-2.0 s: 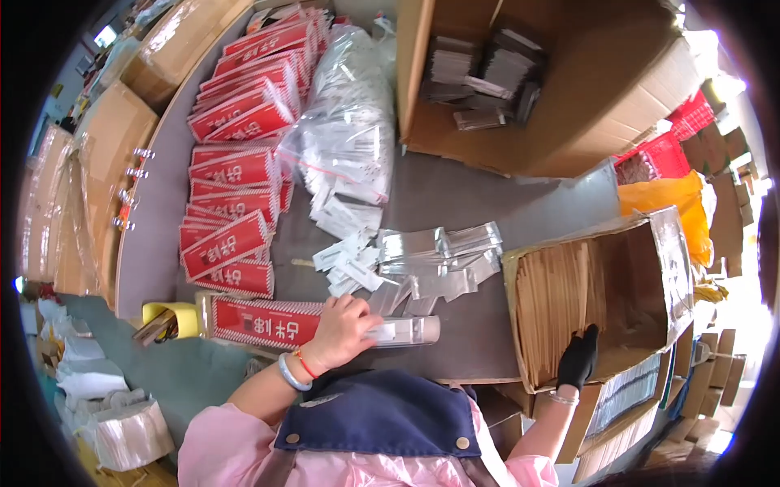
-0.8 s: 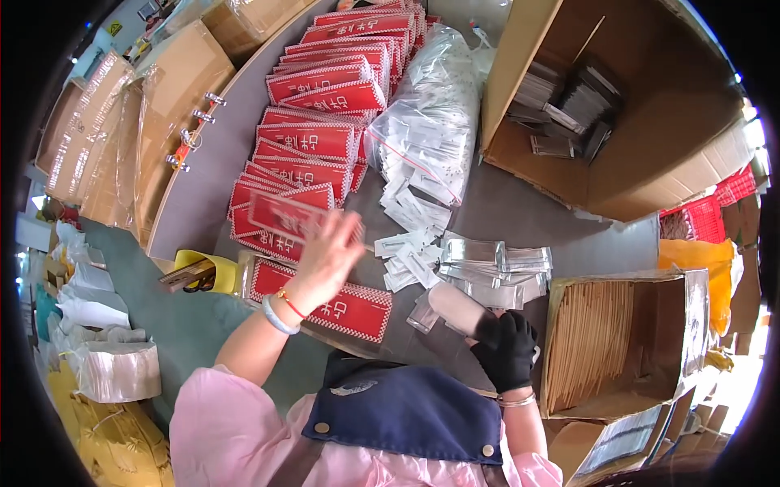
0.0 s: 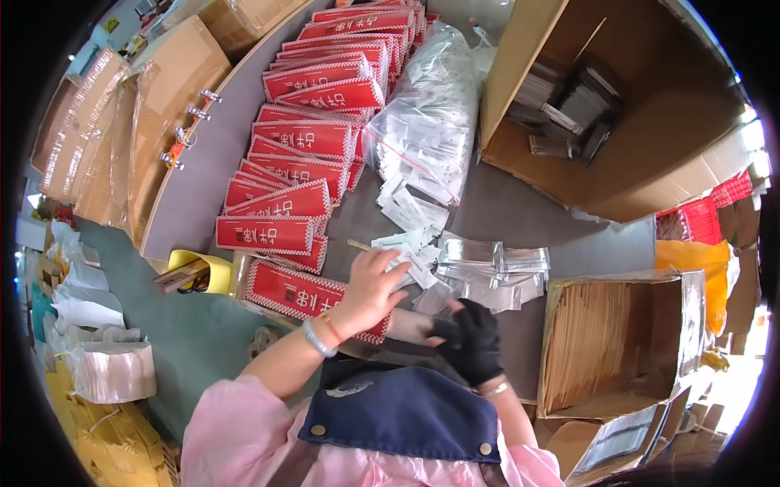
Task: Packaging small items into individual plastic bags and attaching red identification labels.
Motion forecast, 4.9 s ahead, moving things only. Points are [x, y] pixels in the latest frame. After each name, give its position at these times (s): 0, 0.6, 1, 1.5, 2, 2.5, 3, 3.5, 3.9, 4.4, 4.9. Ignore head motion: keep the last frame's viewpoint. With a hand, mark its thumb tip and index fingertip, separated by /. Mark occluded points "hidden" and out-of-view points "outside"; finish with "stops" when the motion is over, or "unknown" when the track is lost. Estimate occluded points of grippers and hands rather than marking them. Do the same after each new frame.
metal filling scoop: [417, 329] [431, 333] [431, 333] [431, 333] [478, 324] [477, 315] [445, 338] [430, 331] stops
red printed sleeve: [314, 300] [314, 300] [314, 300] [313, 301] [340, 309] [297, 221] [274, 190] stops
red printed sleeve: hidden hidden hidden hidden hidden [330, 307] [310, 298] [313, 299] stops
pair of wooden chopsticks: hidden hidden [595, 339] [440, 337] hidden hidden hidden hidden hidden hidden hidden
pair of wooden chopsticks: hidden hidden hidden hidden hidden hidden hidden hidden hidden [612, 328] [431, 332]
small white and clear packets: hidden [469, 245] [457, 297] [422, 326] hidden hidden hidden hidden hidden hidden hidden
small white and clear packets: hidden hidden hidden hidden hidden hidden hidden [399, 241] [421, 240] [476, 254] [420, 329]
left hand: [401, 297]/[406, 266] [458, 262]/[461, 242] [441, 302]/[449, 286] [384, 341]/[395, 306] [416, 336]/[430, 307] [373, 279]/[373, 275] [391, 326]/[371, 276] [387, 254]/[384, 239] [411, 252]/[405, 247] [461, 267]/[463, 257] [391, 344]/[400, 307]
right hand: [438, 340]/[454, 307] [571, 369]/[579, 367] [584, 372]/[583, 369] [475, 350]/[473, 336] [432, 336]/[439, 318] [475, 344]/[502, 317] [448, 362]/[466, 331] [508, 339]/[526, 322] [569, 367]/[577, 367] [587, 370]/[590, 366] [476, 348]/[473, 337]

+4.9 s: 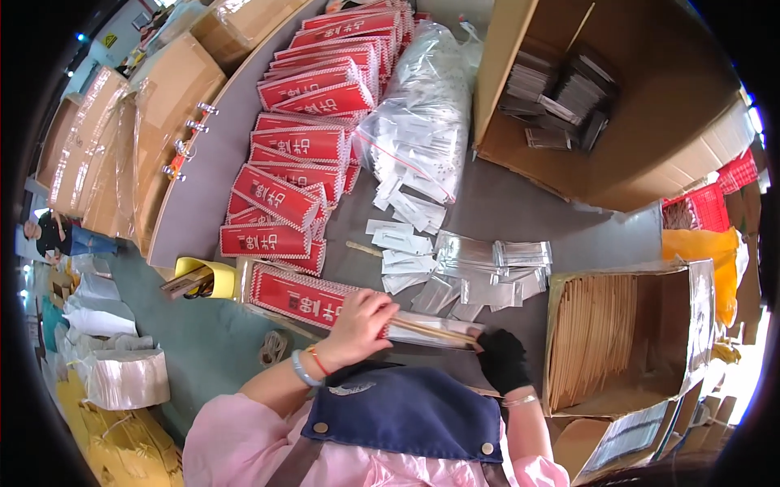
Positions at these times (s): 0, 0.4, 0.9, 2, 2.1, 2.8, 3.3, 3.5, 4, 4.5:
metal filling scoop: [431, 334] [469, 327] [451, 299] [450, 316] [447, 322] [434, 320] stops
red printed sleeve: [316, 303] [324, 304] [286, 268] [277, 252] stops
red printed sleeve: hidden hidden [292, 304] [304, 292] [302, 296] [306, 301] stops
pair of wooden chopsticks: hidden hidden hidden hidden hidden hidden hidden hidden [601, 314] [464, 302]
small white and clear packets: hidden hidden hidden hidden hidden hidden [470, 249] [521, 252] [468, 271] [429, 317]
left hand: [392, 344]/[400, 307] [415, 340]/[420, 304] [406, 298]/[401, 291] [395, 313]/[373, 267] [389, 314]/[367, 269] [395, 250]/[396, 236] [460, 253]/[451, 248] [505, 258]/[506, 245] [448, 275]/[451, 264] [414, 319]/[415, 303]
right hand: [478, 347]/[475, 335] [424, 337]/[432, 320] [468, 330]/[481, 310] [459, 344]/[474, 319] [450, 345]/[465, 321] [527, 334]/[546, 318] [576, 362]/[577, 360] [573, 362]/[573, 360] [585, 357]/[585, 357] [502, 331]/[499, 317]

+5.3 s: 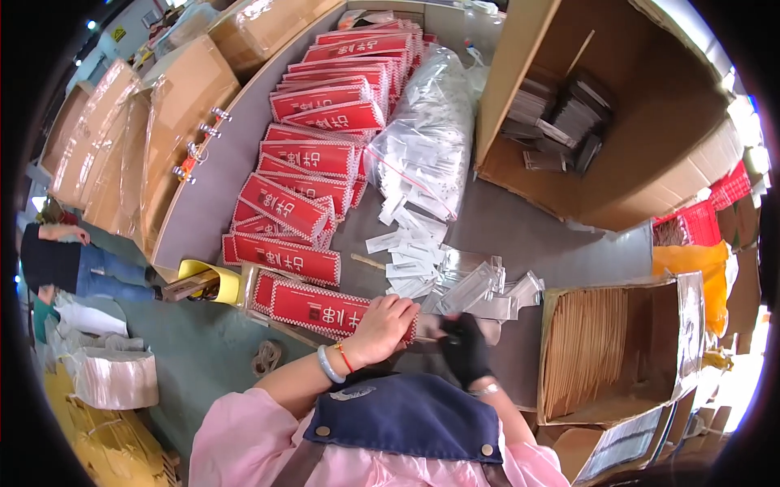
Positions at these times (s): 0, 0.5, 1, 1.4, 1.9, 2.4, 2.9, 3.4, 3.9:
metal filling scoop: [445, 328] [453, 311] [460, 296] [456, 304] [446, 322] [420, 334] [428, 337] stops
red printed sleeve: [334, 313] [297, 274] [265, 235] stops
red printed sleeve: hidden [293, 313] [293, 313] [293, 313] [304, 306] [312, 306] stops
small white and clear packets: hidden hidden hidden hidden hidden hidden [424, 247] [474, 286] [430, 337]
left hand: [405, 342]/[419, 308] [428, 338]/[421, 335] [387, 337]/[401, 320] [383, 346]/[400, 316] [390, 330]/[367, 288] [389, 327]/[376, 286] [416, 259]/[412, 255] [453, 302]/[456, 282] [406, 343]/[418, 323]
right hand: [434, 337]/[445, 323] [433, 344]/[443, 325] [473, 324]/[493, 303] [466, 335]/[484, 315] [446, 350]/[461, 331] [396, 347]/[407, 313] [573, 370]/[586, 365] [575, 376]/[578, 372] [506, 354]/[506, 343]

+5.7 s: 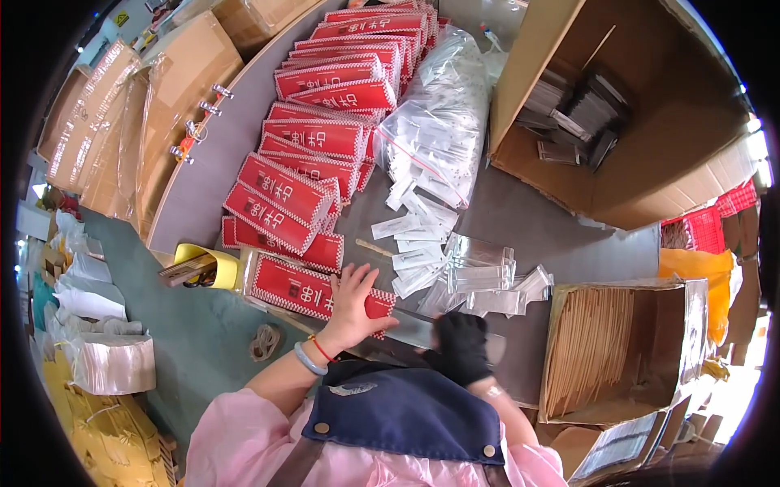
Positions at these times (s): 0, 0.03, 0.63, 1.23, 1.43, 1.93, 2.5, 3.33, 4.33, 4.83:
metal filling scoop: [427, 334] [418, 329] [434, 328] [434, 328] [434, 328] [434, 328] [434, 328] [476, 315] [436, 329] [436, 329]
red printed sleeve: [317, 296] [318, 294] [309, 297] [309, 297] [309, 297] [309, 297] [323, 297] [303, 235] [269, 209] [269, 209]
pair of wooden chopsticks: hidden hidden hidden hidden hidden [545, 315] [429, 324] hidden hidden hidden
small white and clear packets: hidden hidden [443, 244] [499, 265] [508, 272] [492, 298] [427, 329] hidden hidden hidden
left hand: [392, 322]/[377, 275] [392, 320]/[379, 274] [441, 258]/[440, 257] [484, 278]/[487, 266] [496, 282]/[495, 274] [470, 305]/[472, 291] [407, 344]/[424, 310] [384, 278]/[384, 272] [387, 231]/[385, 221] [468, 262]/[474, 243]
right hand: [422, 355]/[435, 321] [418, 352]/[431, 317] [567, 359]/[579, 352] [505, 193]/[505, 187] [522, 203]/[518, 198] [549, 343]/[549, 336] [456, 337]/[454, 332] [469, 347]/[491, 316] [499, 333]/[519, 315] [570, 377]/[574, 374]

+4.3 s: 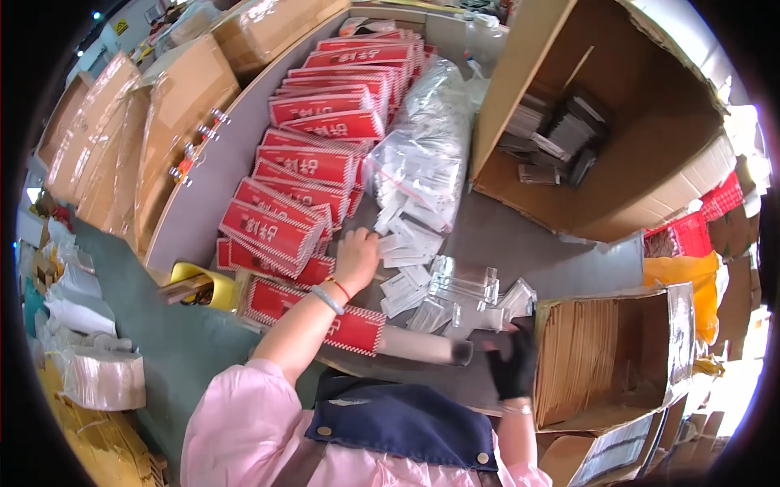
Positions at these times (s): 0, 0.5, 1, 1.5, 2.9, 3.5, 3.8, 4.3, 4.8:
red printed sleeve: [313, 317] [313, 317] [330, 318] [315, 316] [275, 213] stops
pair of wooden chopsticks: hidden hidden [599, 345] [430, 340] hidden hidden hidden hidden hidden
small white and clear packets: hidden [470, 274] [427, 347] [424, 343] hidden hidden hidden hidden hidden
small white and clear packets: hidden hidden hidden hidden hidden hidden [480, 283] [445, 343] [422, 345]
left hand: [379, 253]/[377, 243] [458, 282]/[464, 264] [411, 346]/[418, 331] [397, 359]/[411, 326] [386, 340]/[369, 292] [426, 262]/[422, 263] [462, 291]/[466, 271] [432, 342]/[432, 332] [398, 360]/[408, 326]
right hand: [489, 350]/[508, 332] [562, 391]/[566, 388] [576, 388]/[579, 385] [460, 355]/[460, 347] [409, 366]/[424, 338] [566, 389]/[579, 381] [562, 377]/[565, 378] [515, 353]/[513, 341] [463, 356]/[460, 345]

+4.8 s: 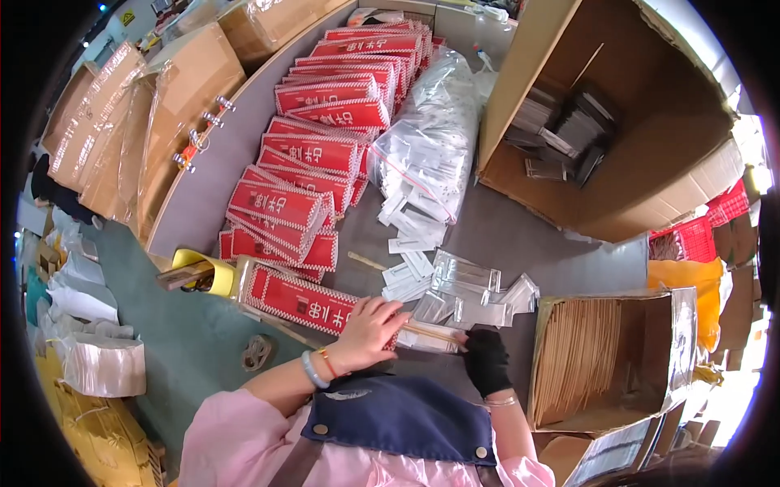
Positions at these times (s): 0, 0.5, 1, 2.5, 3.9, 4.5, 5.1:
metal filling scoop: [428, 338] [446, 338] [450, 337] [423, 340] [445, 342] [444, 345] [423, 340]
red printed sleeve: [321, 308] [334, 312] [268, 226] stops
red printed sleeve: hidden hidden [308, 304] [304, 304] [320, 308] [278, 189] [278, 189]
left hand: [396, 353]/[407, 317] [410, 339]/[424, 333] [384, 327]/[372, 282] [458, 285]/[459, 265] [402, 340]/[403, 338] [385, 330]/[369, 283] [409, 262]/[416, 254]
right hand: [462, 349]/[459, 338] [429, 354]/[442, 322] [447, 358]/[467, 332] [573, 386]/[577, 383] [437, 362]/[451, 329] [439, 365]/[460, 335] [526, 356]/[539, 346]

